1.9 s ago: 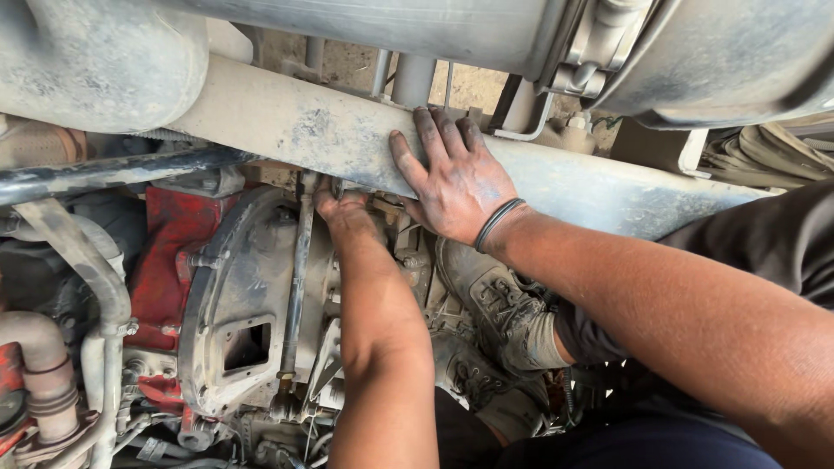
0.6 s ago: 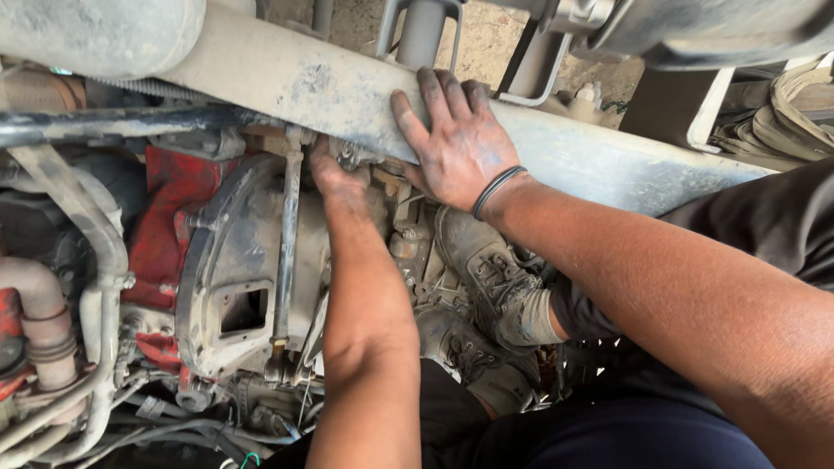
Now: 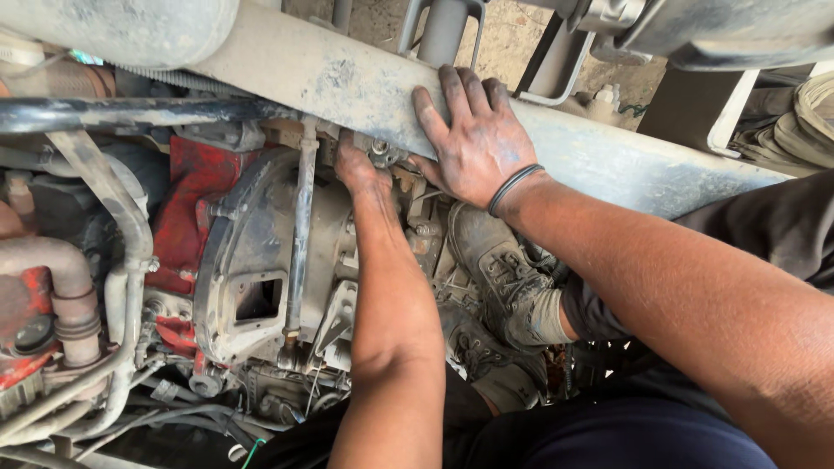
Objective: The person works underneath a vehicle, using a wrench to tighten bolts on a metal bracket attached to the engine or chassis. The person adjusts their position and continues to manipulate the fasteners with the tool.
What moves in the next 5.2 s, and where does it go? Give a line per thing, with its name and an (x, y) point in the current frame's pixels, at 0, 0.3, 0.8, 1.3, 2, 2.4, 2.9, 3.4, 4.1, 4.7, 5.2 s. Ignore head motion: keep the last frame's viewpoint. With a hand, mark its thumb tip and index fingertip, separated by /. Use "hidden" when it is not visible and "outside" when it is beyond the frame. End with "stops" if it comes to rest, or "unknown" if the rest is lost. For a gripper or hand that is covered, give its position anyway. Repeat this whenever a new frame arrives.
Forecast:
left hand: (347, 126)/(357, 113) (308, 141)/(300, 137) (323, 111)/(319, 103) (331, 110)/(312, 92) (333, 123)/(304, 103) (307, 91)/(319, 93) (300, 75)/(303, 78) (307, 97)/(317, 102) (314, 82)/(321, 84) (318, 90)/(324, 89) (320, 69)/(324, 66)

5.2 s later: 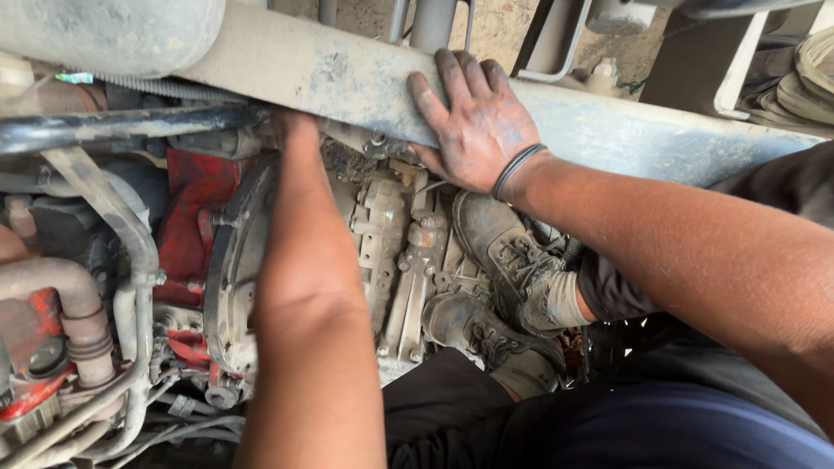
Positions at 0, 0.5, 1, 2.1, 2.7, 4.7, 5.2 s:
thick black metal linkage tube: (136, 124) (136, 124) (136, 124) (157, 124) (128, 185) (273, 133) (180, 140)
thin gray metal linkage rod: (308, 173) (308, 173) (308, 173) (308, 173) (308, 173) (308, 173) (312, 149)
left hand: (311, 70)/(314, 67) (307, 89)/(310, 84) (317, 96)/(317, 90) (179, 103)/(171, 116) (142, 152)/(137, 155) (251, 136)/(217, 138) (317, 177)/(288, 148)

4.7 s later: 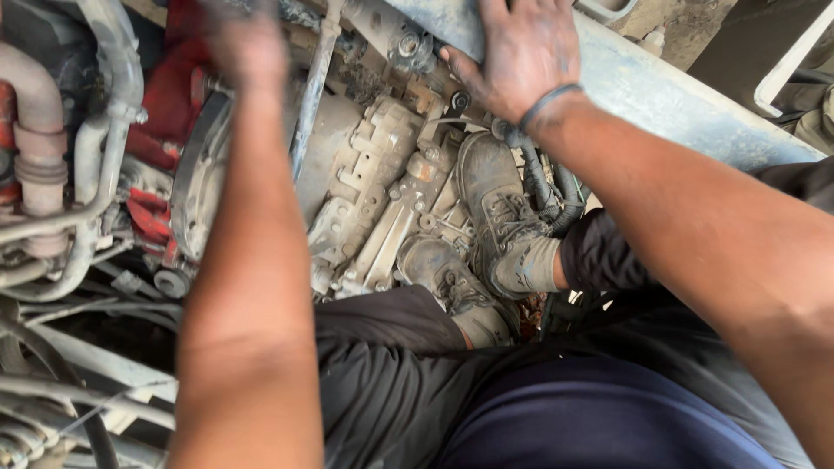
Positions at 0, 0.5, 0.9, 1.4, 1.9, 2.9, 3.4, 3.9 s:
thick black metal linkage tube: (294, 13) outside stops
thin gray metal linkage rod: (309, 111) (341, 24) (337, 29) (316, 134) stops
left hand: (270, 8)/(232, 1) (330, 78)/(308, 36) (339, 68)/(319, 62) (349, 65)/(322, 47) (439, 84)/(394, 79) (446, 98)/(410, 93) (447, 97)/(407, 95) (412, 92)/(387, 95)

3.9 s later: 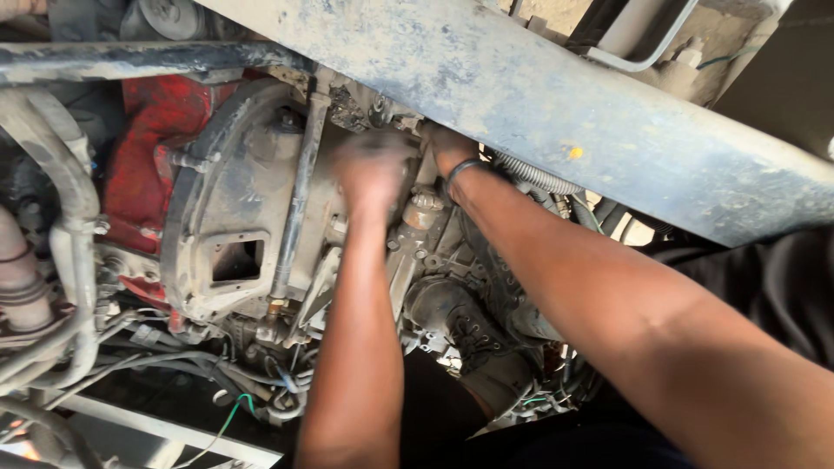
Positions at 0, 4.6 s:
thin gray metal linkage rod: (300, 195) (319, 53)
left hand: (399, 133)/(373, 133) (346, 78)/(323, 69)
right hand: (433, 124)/(435, 123) (392, 49)/(411, 59)

